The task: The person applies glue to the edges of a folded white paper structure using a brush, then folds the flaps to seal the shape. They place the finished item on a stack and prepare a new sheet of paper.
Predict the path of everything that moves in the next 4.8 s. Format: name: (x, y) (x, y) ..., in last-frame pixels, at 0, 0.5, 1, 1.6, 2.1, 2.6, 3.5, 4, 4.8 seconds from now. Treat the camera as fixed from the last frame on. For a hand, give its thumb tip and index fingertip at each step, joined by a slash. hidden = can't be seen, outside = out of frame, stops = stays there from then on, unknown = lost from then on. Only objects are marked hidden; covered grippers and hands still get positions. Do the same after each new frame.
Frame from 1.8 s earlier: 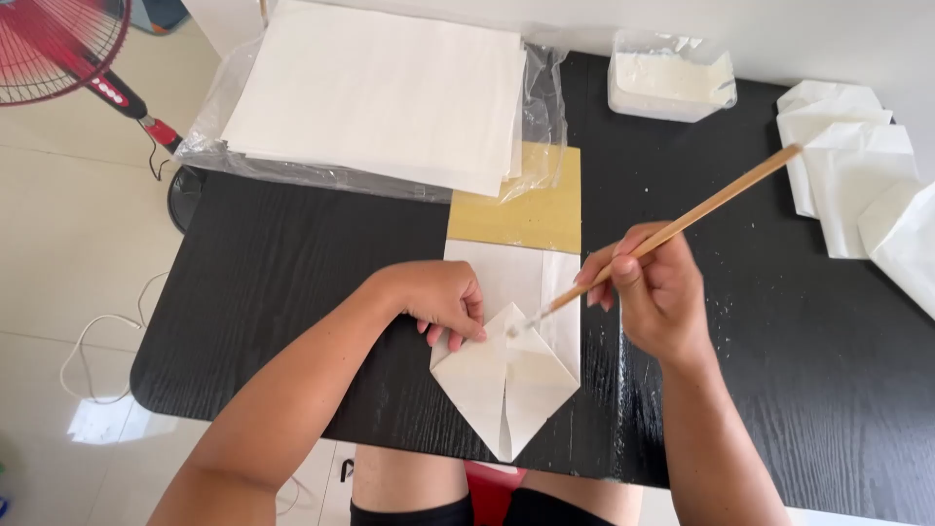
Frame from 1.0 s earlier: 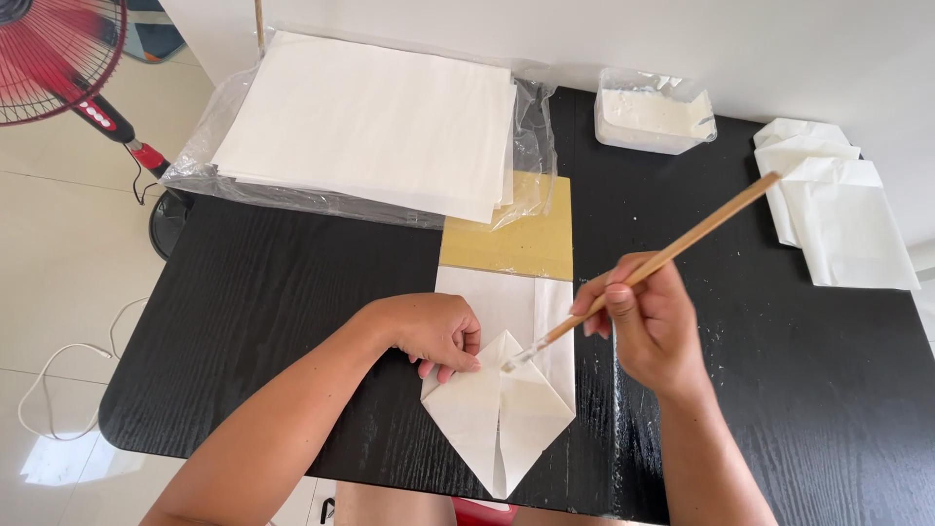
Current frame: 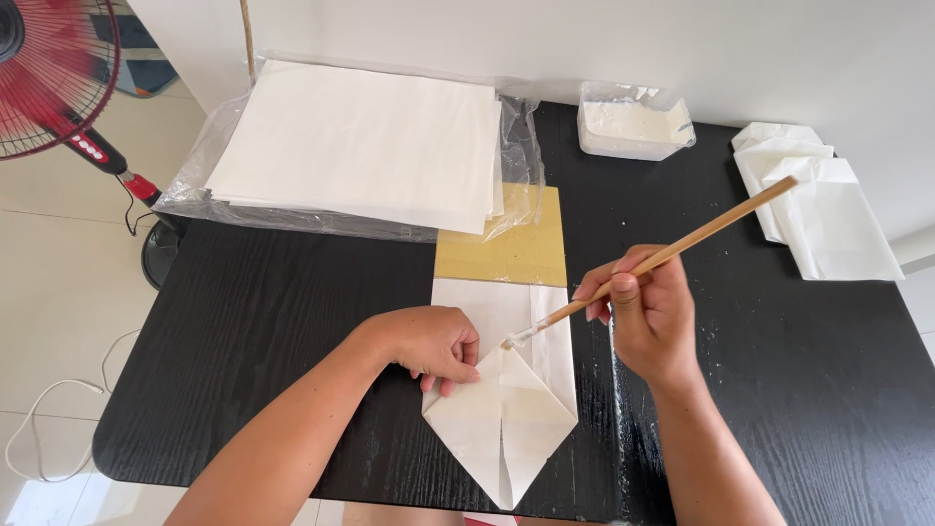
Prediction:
wooden-handled glue brush: (649, 263) (646, 266) (674, 267) (687, 285) (680, 288) (658, 291) (688, 312) (649, 314) (679, 310)
left hand: (468, 380)/(463, 380) (467, 380)/(461, 380) (469, 378)/(462, 380) (469, 379)/(462, 380) (468, 378)/(462, 380) (469, 379)/(463, 381) (467, 380)/(461, 381) (465, 392)/(446, 390) (458, 409)/(433, 402)
right hand: (621, 274)/(615, 273) (610, 281)/(607, 277) (625, 298)/(619, 294) (620, 305)/(619, 303) (614, 313)/(610, 311) (597, 321)/(592, 317) (610, 326)/(602, 325) (584, 337)/(579, 331) (604, 331)/(605, 324)

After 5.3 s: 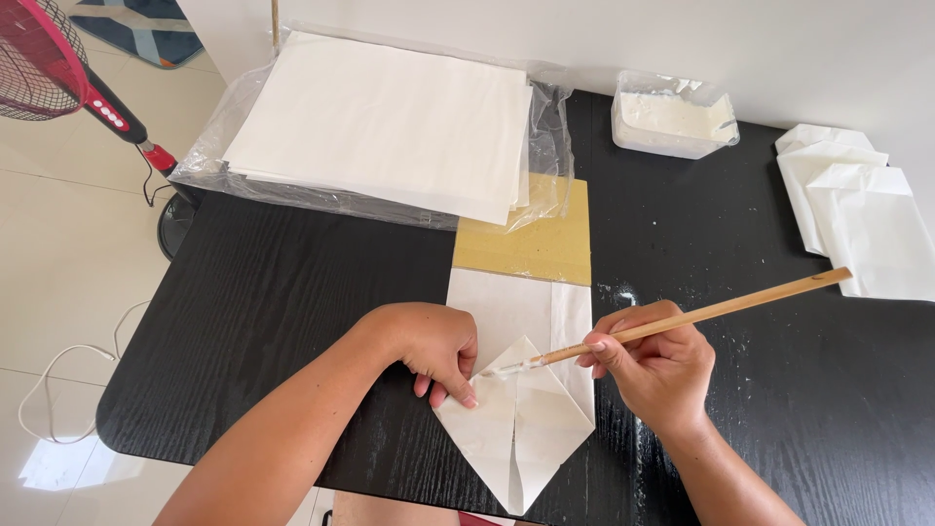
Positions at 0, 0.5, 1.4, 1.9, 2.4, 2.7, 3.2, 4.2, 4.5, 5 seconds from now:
wooden-handled glue brush: (666, 324) (721, 318) (740, 322) (745, 314) (707, 322) (731, 323) (755, 302) (693, 314) (739, 305) (749, 305)
right hand: (593, 336)/(618, 338) (630, 317)/(653, 332) (637, 315)/(662, 332) (636, 307)/(648, 334) (610, 326)/(631, 336) (634, 322)/(655, 337) (660, 292)/(678, 316) (614, 319)/(637, 335) (654, 306)/(672, 324) (650, 310)/(673, 330)

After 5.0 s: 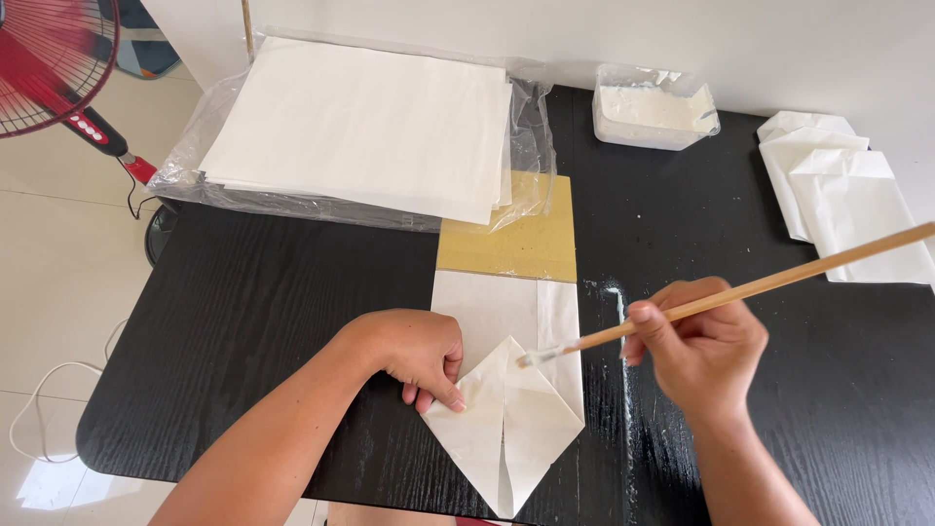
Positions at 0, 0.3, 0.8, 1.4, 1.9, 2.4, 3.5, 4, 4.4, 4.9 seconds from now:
wooden-handled glue brush: (728, 295) (712, 296) (736, 301) (724, 308) (752, 312) (717, 322) (723, 328) (720, 322) stops
right hand: (631, 305)/(655, 323) (621, 300)/(644, 320) (633, 309)/(660, 340) (615, 323)/(648, 345) (640, 320)/(669, 347) (612, 323)/(639, 352) (629, 316)/(656, 340) (639, 312)/(663, 330) (633, 303)/(655, 323) (642, 302)/(667, 323)

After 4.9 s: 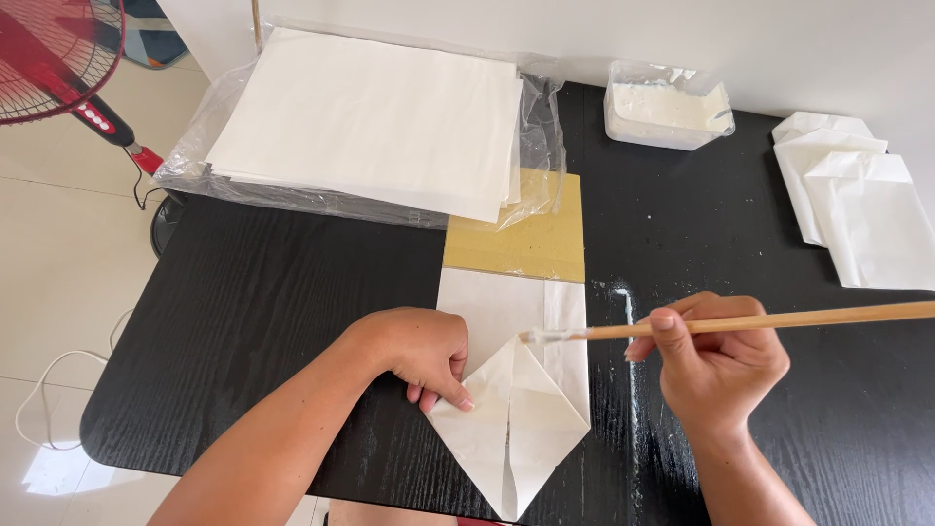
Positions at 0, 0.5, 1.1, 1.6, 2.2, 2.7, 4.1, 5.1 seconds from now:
wooden-handled glue brush: (736, 323) (727, 318) (714, 322) (715, 317) (710, 300) (676, 319) (726, 319) (751, 320)
right hand: (656, 306)/(680, 328) (639, 313)/(656, 328) (629, 318)/(648, 334) (637, 306)/(653, 326) (628, 294)/(645, 313) (593, 318)/(613, 339) (625, 315)/(651, 348) (639, 308)/(668, 350)

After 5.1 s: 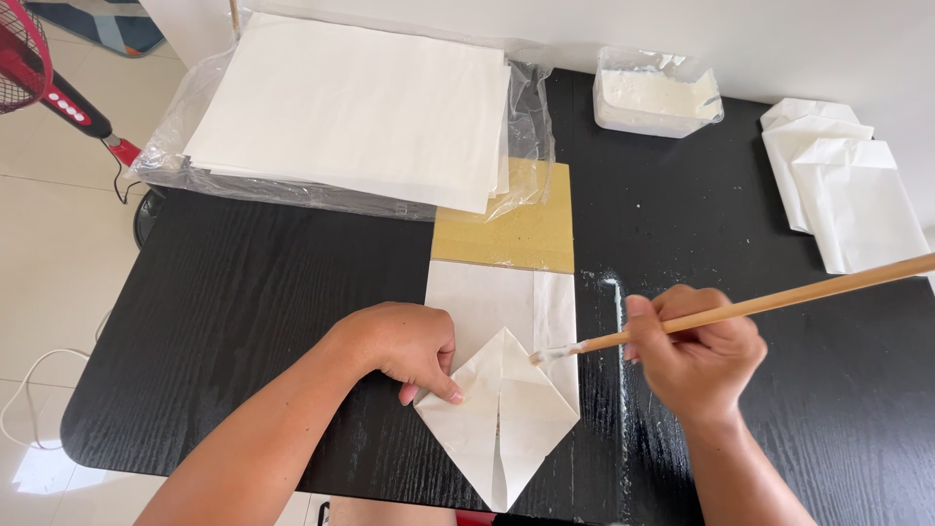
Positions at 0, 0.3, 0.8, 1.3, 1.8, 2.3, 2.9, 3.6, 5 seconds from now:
wooden-handled glue brush: (738, 308) (736, 309) (721, 306) (836, 195) (706, 135) stops
left hand: (452, 399)/(432, 394) (453, 399)/(431, 394) (451, 398)/(430, 395) (455, 404)/(427, 395) (453, 410)/(428, 393) (447, 404)/(425, 390) (457, 404)/(444, 382) (446, 392)/(450, 375) (491, 390)/(455, 387)
right hand: (627, 298)/(656, 339) (629, 303)/(656, 343) (627, 306)/(654, 342) (800, 156)/(788, 166) (703, 108)/(687, 113) (639, 186)/(659, 182) (534, 402)/(516, 334) (523, 397)/(501, 371) (494, 406)/(512, 390)

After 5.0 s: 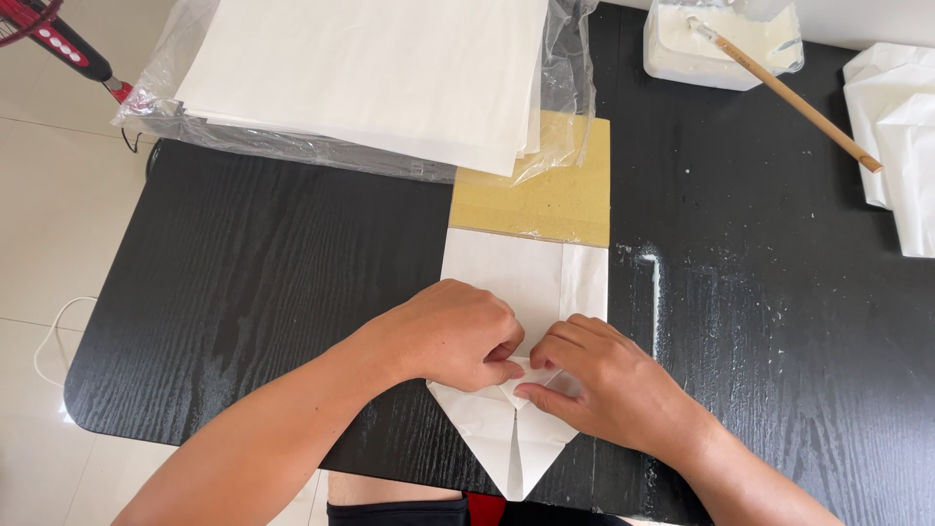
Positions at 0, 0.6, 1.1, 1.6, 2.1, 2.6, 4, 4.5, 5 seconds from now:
wooden-handled glue brush: (783, 92) (783, 92) (783, 92) (783, 92) (783, 92) (783, 92) (785, 92) (842, 49) (785, 58)
folded white paper bag: (520, 351) (520, 346) (525, 365) (512, 381) (511, 393) (515, 389) (519, 367) (508, 361) (508, 363)
left hand: (515, 372)/(476, 367) (510, 385)/(482, 361) (498, 425)/(487, 393) (488, 503)/(497, 459) (478, 508)/(498, 492) (482, 480)/(496, 485) (547, 471)/(488, 459) (463, 427)/(460, 457) (518, 451)/(467, 456)
right hand: (520, 392)/(540, 375) (519, 404)/(533, 373) (503, 504)/(531, 415) (518, 513)/(517, 479) outside/(516, 523) (537, 493)/(532, 479) (806, 110)/(819, 99) (877, 50)/(850, 46) (820, 56)/(794, 55)

